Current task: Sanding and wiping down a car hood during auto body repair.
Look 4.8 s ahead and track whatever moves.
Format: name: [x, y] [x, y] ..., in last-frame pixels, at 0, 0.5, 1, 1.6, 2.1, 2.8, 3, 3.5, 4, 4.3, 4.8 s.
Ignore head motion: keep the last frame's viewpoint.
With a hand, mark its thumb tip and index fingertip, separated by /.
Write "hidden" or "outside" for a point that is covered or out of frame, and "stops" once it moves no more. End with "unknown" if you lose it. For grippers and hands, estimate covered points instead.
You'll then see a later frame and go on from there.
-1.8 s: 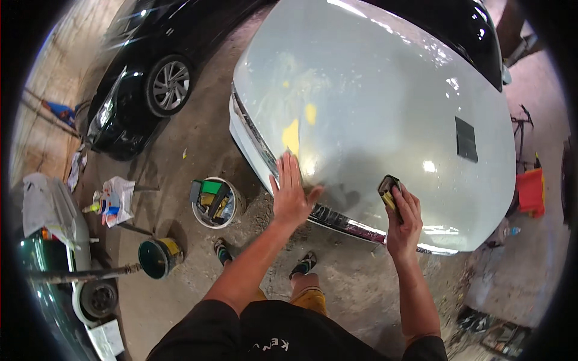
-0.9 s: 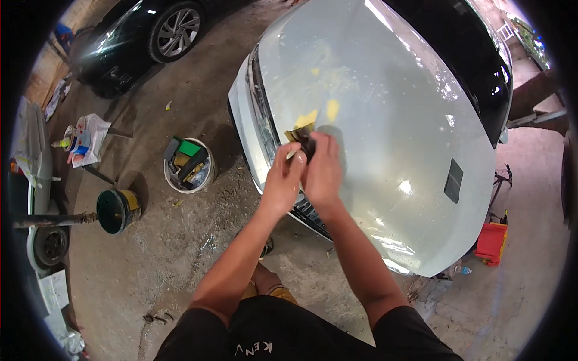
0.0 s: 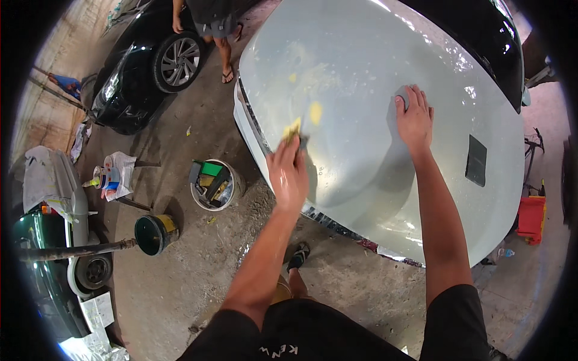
yellow sanding block wrapped in sandpaper: [295, 138] [299, 105] [299, 92] [285, 97] [288, 156] [292, 136] [290, 137] [277, 106] [294, 120] [285, 115] [281, 111]
left hand: [301, 146]/[298, 130] [300, 124]/[298, 110] [300, 104]/[296, 93] [286, 117]/[288, 102] [291, 161]/[290, 148] [292, 144]/[293, 128] [287, 153]/[286, 138] [281, 124]/[280, 109] [286, 130]/[286, 116] stops

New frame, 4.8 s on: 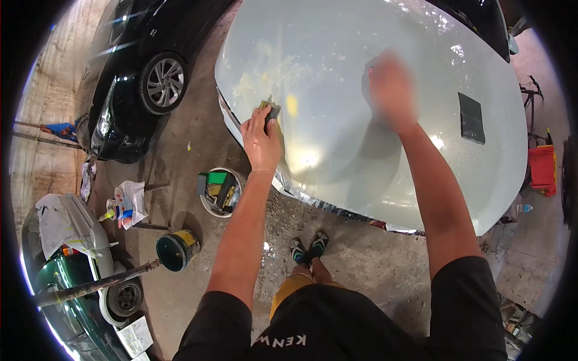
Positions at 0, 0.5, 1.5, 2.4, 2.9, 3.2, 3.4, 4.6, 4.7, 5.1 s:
yellow sanding block wrapped in sandpaper: [270, 110] [277, 117] [266, 109] [265, 230] [213, 204] [187, 186] [188, 186] [243, 199] [256, 192] [299, 132]
left hand: [275, 128]/[272, 114] [278, 125]/[276, 111] [279, 121]/[276, 110] [269, 235]/[266, 221] [217, 210]/[216, 197] [191, 191]/[190, 178] [191, 188]/[189, 176] [243, 179]/[248, 171] [246, 176]/[258, 172] [260, 171]/[272, 159]

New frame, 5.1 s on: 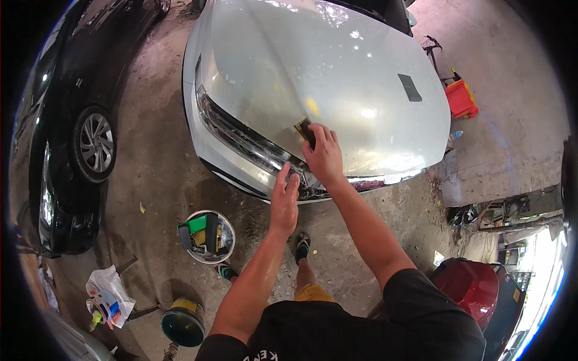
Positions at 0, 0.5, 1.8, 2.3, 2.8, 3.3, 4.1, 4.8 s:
yellow sanding block wrapped in sandpaper: [306, 133] [295, 119] [301, 99] [300, 117] [296, 115] [292, 120] [335, 226] [341, 233]
left hand: [289, 177]/[284, 167] [216, 280]/[202, 272] [189, 272]/[180, 271] [194, 279]/[184, 279] [195, 263]/[183, 259] [250, 125]/[244, 107] [320, 150]/[294, 121] [315, 129]/[291, 100]
right hand: [304, 144]/[308, 131] [298, 137]/[299, 125] [302, 117]/[303, 102] [302, 127]/[303, 115] [297, 123]/[296, 112] [297, 133]/[297, 118] [337, 231]/[337, 222] [344, 238]/[343, 228]

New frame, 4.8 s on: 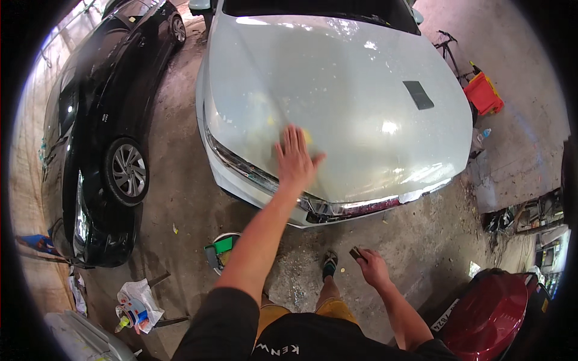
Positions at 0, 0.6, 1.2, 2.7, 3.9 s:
yellow sanding block wrapped in sandpaper: [358, 255] [366, 249] hidden [232, 264] [226, 262]
dark sandpaper sheet: [418, 95] [418, 95] [418, 95] [420, 99] [252, 247]
right hand: [360, 260]/[360, 250] [368, 254]/[368, 244] [169, 168]/[172, 154] [426, 105]/[441, 104] [260, 250]/[258, 244]

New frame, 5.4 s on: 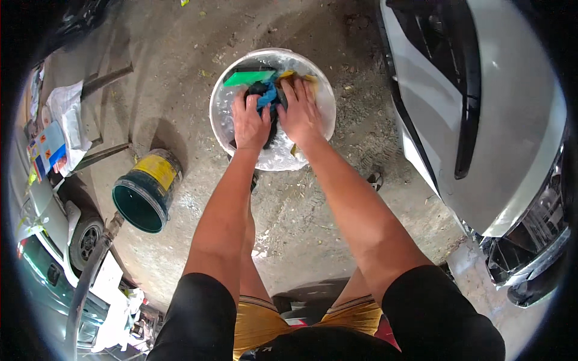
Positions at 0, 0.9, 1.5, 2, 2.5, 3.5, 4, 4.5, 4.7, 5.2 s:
dark sandpaper sheet: [285, 92] [325, 93] [294, 131] [301, 98] [306, 109] [500, 306] [404, 326] [427, 315] [416, 315] [466, 284]
blue cloth: [266, 97] [294, 103] [297, 99] [266, 100] [272, 107] hidden [553, 224] [532, 245] [516, 261] [535, 252]
left hand: [265, 106]/[259, 94] [294, 102]/[284, 95] [285, 120]/[290, 115] [265, 93]/[251, 85] [265, 96]/[258, 73] unknown
right hand: [280, 107]/[286, 81] [324, 97]/[332, 87] [314, 128]/[305, 116] [298, 93]/[306, 96] [304, 99]/[306, 92] [502, 308]/[504, 298] [406, 329]/[407, 323] [433, 315]/[432, 311] [422, 314]/[420, 313] [470, 285]/[469, 281]

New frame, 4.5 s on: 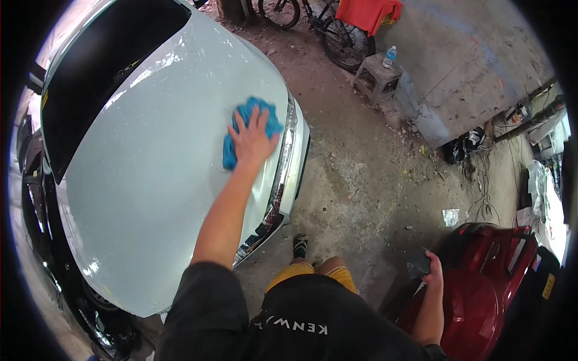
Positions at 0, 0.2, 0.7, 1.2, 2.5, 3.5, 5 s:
dark sandpaper sheet: [419, 264] [428, 267] [427, 158] [382, 107] hidden [324, 2] [156, 80]
blue cloth: [250, 131] [243, 195] [191, 203] [236, 80] [205, 171] [181, 252] [152, 107]
left hand: [275, 138]/[263, 112] [262, 200]/[249, 176] [215, 188]/[185, 183] [265, 76]/[246, 58] [189, 155]/[182, 178] [164, 229]/[159, 250] [131, 103]/[132, 117]
right hand: [427, 252]/[420, 251] [434, 255]/[432, 258] [429, 151]/[424, 151] [386, 101]/[382, 105] [353, 40]/[355, 43] outside [152, 97]/[145, 96]

